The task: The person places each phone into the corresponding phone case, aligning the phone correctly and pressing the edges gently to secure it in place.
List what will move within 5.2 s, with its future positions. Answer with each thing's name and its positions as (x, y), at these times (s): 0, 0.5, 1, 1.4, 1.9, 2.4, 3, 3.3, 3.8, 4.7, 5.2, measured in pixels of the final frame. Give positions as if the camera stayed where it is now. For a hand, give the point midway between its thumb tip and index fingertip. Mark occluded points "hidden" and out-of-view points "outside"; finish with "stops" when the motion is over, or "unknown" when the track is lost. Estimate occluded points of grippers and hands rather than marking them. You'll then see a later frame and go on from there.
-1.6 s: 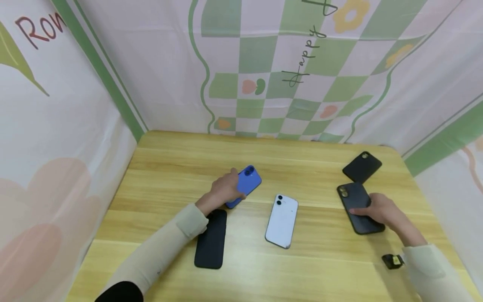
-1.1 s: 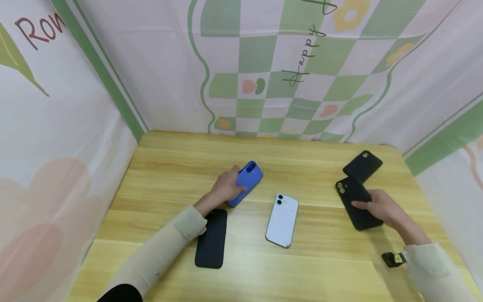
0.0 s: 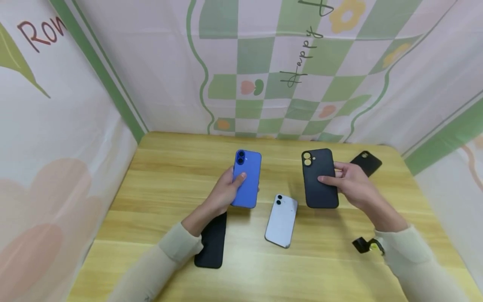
blue phone: (246, 179) (252, 186) (251, 191) (246, 193) (252, 192) (253, 191) (252, 191) (255, 192) (259, 196) stops
black phone case: (320, 179) (293, 177) (271, 179) (262, 181) (254, 184) (253, 186) (252, 190) (255, 191) (259, 195) stops
left hand: (254, 168) (259, 176) (259, 176) (253, 171) (258, 173) (259, 176) (257, 178) (260, 179) (265, 183) stops
right hand: (329, 171) (302, 169) (281, 169) (273, 171) (266, 175) (265, 178) (277, 171) (273, 159) (265, 169) (261, 171) (265, 171)

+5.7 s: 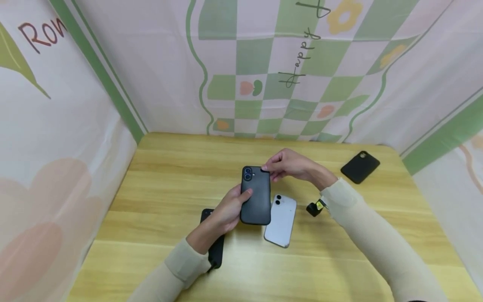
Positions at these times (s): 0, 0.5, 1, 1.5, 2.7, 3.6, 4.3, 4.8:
blue phone: (256, 195) (256, 196) (257, 196) (256, 196) (254, 191) (256, 191) (253, 181) (253, 181)
black phone case: (256, 195) (256, 196) (257, 196) (256, 196) (254, 191) (256, 191) (253, 181) (253, 181)
right hand: (272, 171) (272, 173) (273, 173) (272, 174) (274, 179) (274, 176) (272, 185) (271, 189)

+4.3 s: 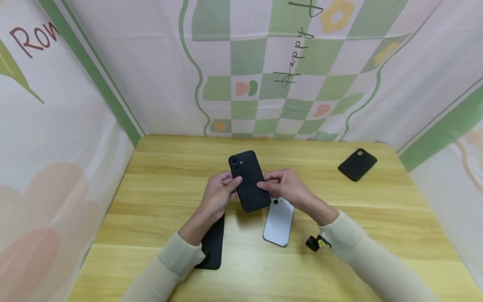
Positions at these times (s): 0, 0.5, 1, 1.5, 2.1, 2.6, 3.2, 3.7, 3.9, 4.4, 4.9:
blue phone: (250, 181) (250, 182) (251, 186) (253, 194) (246, 182) (246, 178) (247, 180) (252, 190) (253, 189) (249, 181) (248, 179)
black phone case: (250, 181) (250, 182) (251, 186) (253, 194) (246, 182) (246, 178) (247, 180) (252, 190) (253, 189) (249, 181) (248, 179)
left hand: (252, 176) (252, 177) (254, 178) (257, 186) (249, 176) (248, 175) (249, 174) (254, 184) (255, 183) (250, 176) (249, 175)
right hand: (269, 184) (269, 189) (272, 193) (275, 198) (273, 187) (278, 180) (281, 181) (285, 185) (285, 183) (282, 188) (276, 187)

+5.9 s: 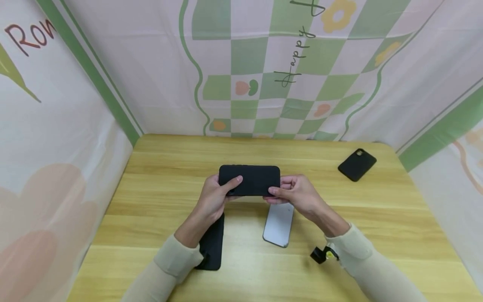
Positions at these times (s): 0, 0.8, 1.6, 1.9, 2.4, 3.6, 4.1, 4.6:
blue phone: (250, 180) (247, 170) (245, 194) (243, 194) (237, 197) stops
black phone case: (250, 180) (247, 170) (245, 194) (243, 194) (237, 197) stops
left hand: (250, 174) (253, 172) (254, 190) (251, 186) (247, 190) (241, 193) (245, 179) (277, 195)
right hand: (277, 189) (269, 184) (267, 191) (264, 196) (259, 201) (260, 202) (289, 178) (355, 162)

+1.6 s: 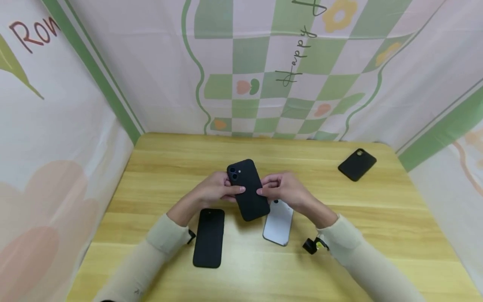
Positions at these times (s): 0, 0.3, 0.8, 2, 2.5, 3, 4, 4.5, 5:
blue phone: (248, 190) (246, 190) (239, 193) (237, 197) (242, 194) stops
black phone case: (248, 190) (246, 190) (239, 193) (237, 197) (242, 194) stops
white phone: (278, 221) (278, 221) (278, 221) (278, 221) (278, 221) (278, 221) (283, 218) (285, 216) (289, 214)
left hand: (255, 188) (251, 185) (248, 189) (241, 192) (246, 178) (277, 194) (293, 222) (292, 222) (291, 216)
right hand: (268, 190) (264, 195) (260, 199) (260, 201) (289, 177) (355, 162) (366, 166) (369, 162) (370, 163)

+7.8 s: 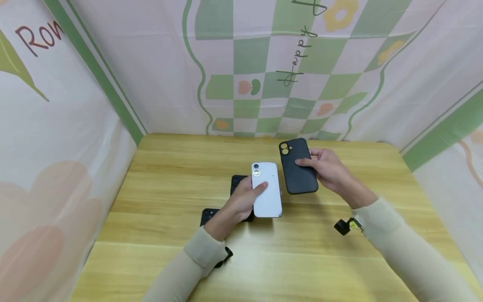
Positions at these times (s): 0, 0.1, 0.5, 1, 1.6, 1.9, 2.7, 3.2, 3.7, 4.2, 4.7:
white phone: (266, 190) (267, 191) (267, 194) (271, 210) (272, 214) (272, 215) (270, 192) stops
black phone case: (298, 166) (295, 168) (284, 173) (271, 178) (270, 184) (270, 187) (270, 192) stops
right hand: (305, 158) (302, 159) (291, 165) (279, 171) (278, 177) (278, 179) (289, 166) (278, 169) (280, 169) (286, 170) (286, 171)

